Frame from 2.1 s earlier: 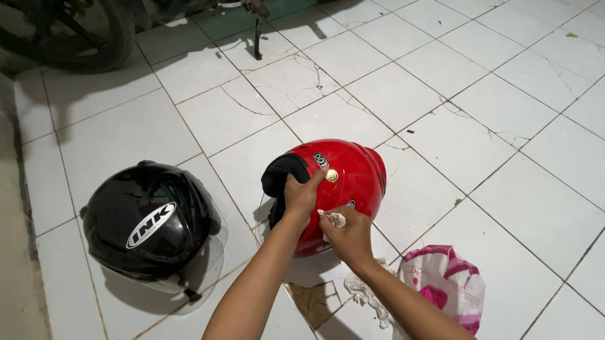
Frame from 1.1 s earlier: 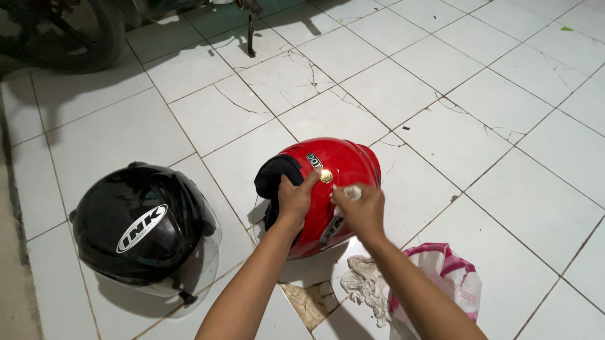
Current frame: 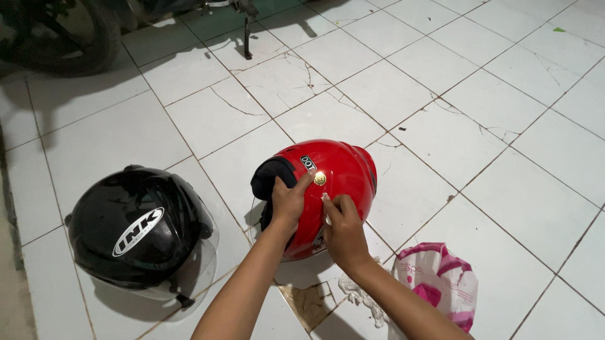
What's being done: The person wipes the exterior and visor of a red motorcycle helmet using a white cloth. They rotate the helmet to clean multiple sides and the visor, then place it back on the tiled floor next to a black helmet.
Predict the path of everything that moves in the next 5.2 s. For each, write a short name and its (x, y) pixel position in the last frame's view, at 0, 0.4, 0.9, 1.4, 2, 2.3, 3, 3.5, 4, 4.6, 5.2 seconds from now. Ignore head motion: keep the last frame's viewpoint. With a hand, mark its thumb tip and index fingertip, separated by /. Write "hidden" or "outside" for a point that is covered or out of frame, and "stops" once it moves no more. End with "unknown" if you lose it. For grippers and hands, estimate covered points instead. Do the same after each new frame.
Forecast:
red motorcycle helmet: (316, 196) (316, 196) (315, 197) (316, 197) (313, 193) (312, 192) (309, 192) (310, 191) (306, 192) (315, 193) (303, 187)
small crumpled white wipe: (326, 198) (322, 205) (336, 175) (337, 186) (346, 152) (337, 157) (316, 193) (336, 181) (331, 183) (329, 185) (300, 217)
left hand: (311, 172)/(298, 170) (310, 171)/(296, 171) (305, 171)/(297, 168) (302, 171)/(296, 165) (300, 166)/(294, 159) (294, 168)/(282, 182) (285, 165)/(281, 178) (286, 163)/(281, 177) (282, 162)/(275, 179) (289, 164)/(296, 173) (292, 155)/(297, 173)
right hand: (330, 221)/(323, 197) (323, 227)/(319, 206) (348, 195)/(336, 174) (351, 212)/(335, 193) (356, 183)/(345, 160) (347, 194)/(337, 166) (336, 212)/(317, 199) (346, 209)/(335, 187) (351, 206)/(339, 179) (345, 199)/(334, 181) (311, 223)/(303, 211)

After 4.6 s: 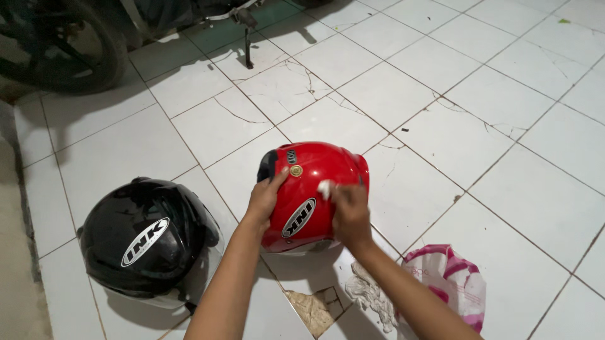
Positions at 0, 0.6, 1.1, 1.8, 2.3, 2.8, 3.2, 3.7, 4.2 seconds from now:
red motorcycle helmet: (313, 197) (301, 192) (296, 189) (298, 192) (295, 190) (307, 208) (313, 219) (314, 206) (308, 203)
small crumpled white wipe: (325, 189) (297, 221) (300, 226) (309, 207) (312, 227) (320, 221) (354, 181) (347, 169) (327, 193)
left hand: (285, 170)/(293, 178) (289, 161)/(296, 178) (285, 161)/(292, 179) (282, 162)/(291, 182) (274, 164)/(287, 169) (268, 168)/(287, 169) (276, 179)/(297, 182) (322, 179)/(289, 158) (297, 165)/(283, 153)
right hand: (342, 202)/(330, 185) (309, 227)/(300, 216) (304, 232)/(301, 220) (319, 215)/(313, 210) (321, 231)/(317, 226) (337, 240)/(321, 224) (363, 191)/(359, 182) (352, 194)/(348, 179) (344, 219)/(331, 202)

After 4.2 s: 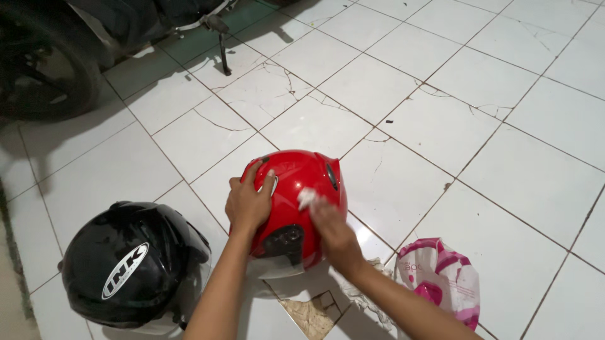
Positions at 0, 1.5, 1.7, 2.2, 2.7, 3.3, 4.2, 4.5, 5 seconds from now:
red motorcycle helmet: (289, 211) (286, 209) (294, 213) (293, 220) (294, 224) (292, 223) (296, 224) (296, 225) (299, 219)
small crumpled white wipe: (307, 198) (321, 174) (328, 200) (340, 190) (345, 200) (341, 204) (315, 234) (297, 259) (328, 214)
left hand: (272, 174)/(259, 162) (277, 174)/(258, 162) (284, 181)/(269, 164) (282, 192)/(279, 172) (312, 186)/(293, 168) (310, 182)/(295, 167) (318, 179)/(304, 165) (320, 182)/(308, 168) (319, 173)/(306, 161)
right hand: (328, 223)/(311, 207) (329, 192)/(322, 181) (333, 217)/(328, 205) (352, 207)/(342, 195) (349, 212)/(346, 206) (349, 208)/(349, 194) (332, 237)/(325, 232) (316, 268)/(309, 260) (344, 222)/(336, 215)

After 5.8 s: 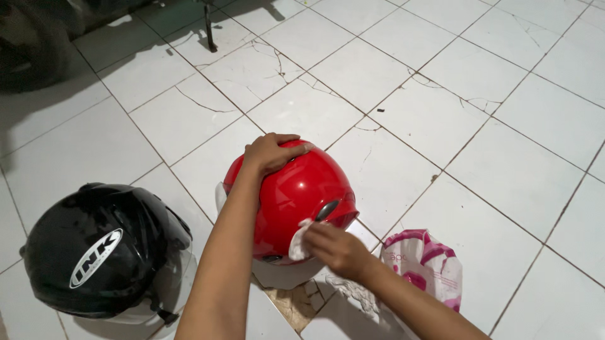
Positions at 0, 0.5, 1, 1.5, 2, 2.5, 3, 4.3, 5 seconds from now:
small crumpled white wipe: (301, 241) (303, 239) (328, 198) (328, 197) (332, 192) (331, 182) (318, 190) (336, 181) (334, 183)
left hand: (310, 150)/(296, 141) (303, 147)/(289, 138) (295, 148)/(284, 137) (296, 149)/(284, 138) (294, 146)/(283, 137) (292, 146)/(280, 137) stops
right hand: (313, 248)/(307, 242) (327, 241)/(311, 236) (341, 200)/(333, 198) (340, 206)/(331, 201) (328, 207)/(328, 198) (328, 206)/(324, 198) (326, 202)/(321, 197) (339, 192)/(337, 187) (338, 195)/(335, 191)

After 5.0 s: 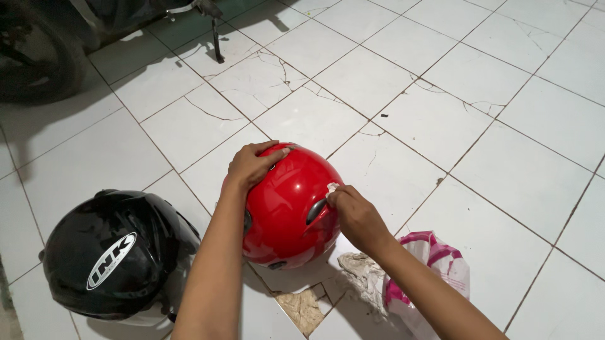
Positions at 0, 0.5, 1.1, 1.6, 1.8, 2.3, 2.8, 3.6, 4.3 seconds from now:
red motorcycle helmet: (283, 205) (286, 204) (284, 205) (283, 206) (284, 204) (282, 203) (286, 198) (290, 199) (304, 216)
small crumpled white wipe: (332, 189) (317, 218) (328, 197) (295, 209) (296, 224) (299, 210) (303, 217) (342, 202) (372, 190)
left hand: (289, 152)/(276, 145) (292, 149)/(277, 145) (288, 152)/(275, 146) (290, 152)/(275, 146) (289, 150)/(275, 145) (286, 148)/(273, 144) (276, 142)/(264, 141) (276, 138)/(253, 134) (243, 175)/(267, 184)
right hand: (336, 200)/(333, 197) (326, 230)/(321, 229) (335, 207)/(329, 205) (302, 231)/(293, 218) (308, 240)/(296, 227) (304, 224)/(297, 216) (307, 236)/(297, 222) (344, 217)/(339, 216) (372, 187)/(369, 191)

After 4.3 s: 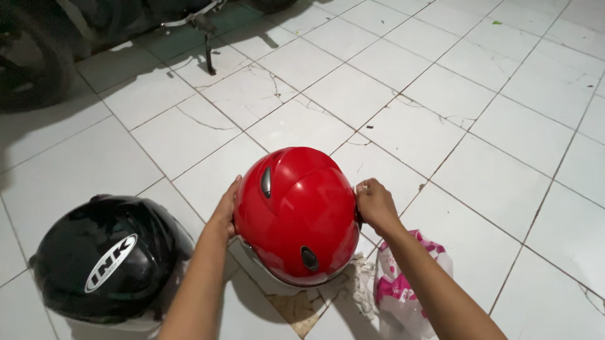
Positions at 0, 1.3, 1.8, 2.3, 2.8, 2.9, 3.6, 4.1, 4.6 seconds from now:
red motorcycle helmet: (297, 215) (300, 221) (286, 204) (309, 199) (308, 203) (307, 204) (305, 202) (300, 211) (302, 237)
small crumpled white wipe: (360, 190) (352, 170) (368, 228) hidden hidden hidden hidden hidden hidden
large white wipe sheet: hidden hidden hidden hidden hidden hidden (397, 244) (400, 204) (380, 197)
left hand: (238, 178)/(260, 186) (228, 214)/(258, 209) (234, 211)/(263, 197) (251, 211)/(272, 192) (248, 213)/(267, 196) (247, 213)/(267, 197) (240, 215)/(259, 197) (246, 218)/(265, 199) (263, 219)/(297, 207)
right hand: (360, 187)/(357, 191) (347, 167)/(346, 169) (368, 222)/(368, 220) (443, 281)/(442, 277) (429, 296)/(432, 292) (435, 296)/(438, 291) (373, 283)/(400, 245) (372, 218)/(380, 209) (352, 210)/(359, 203)

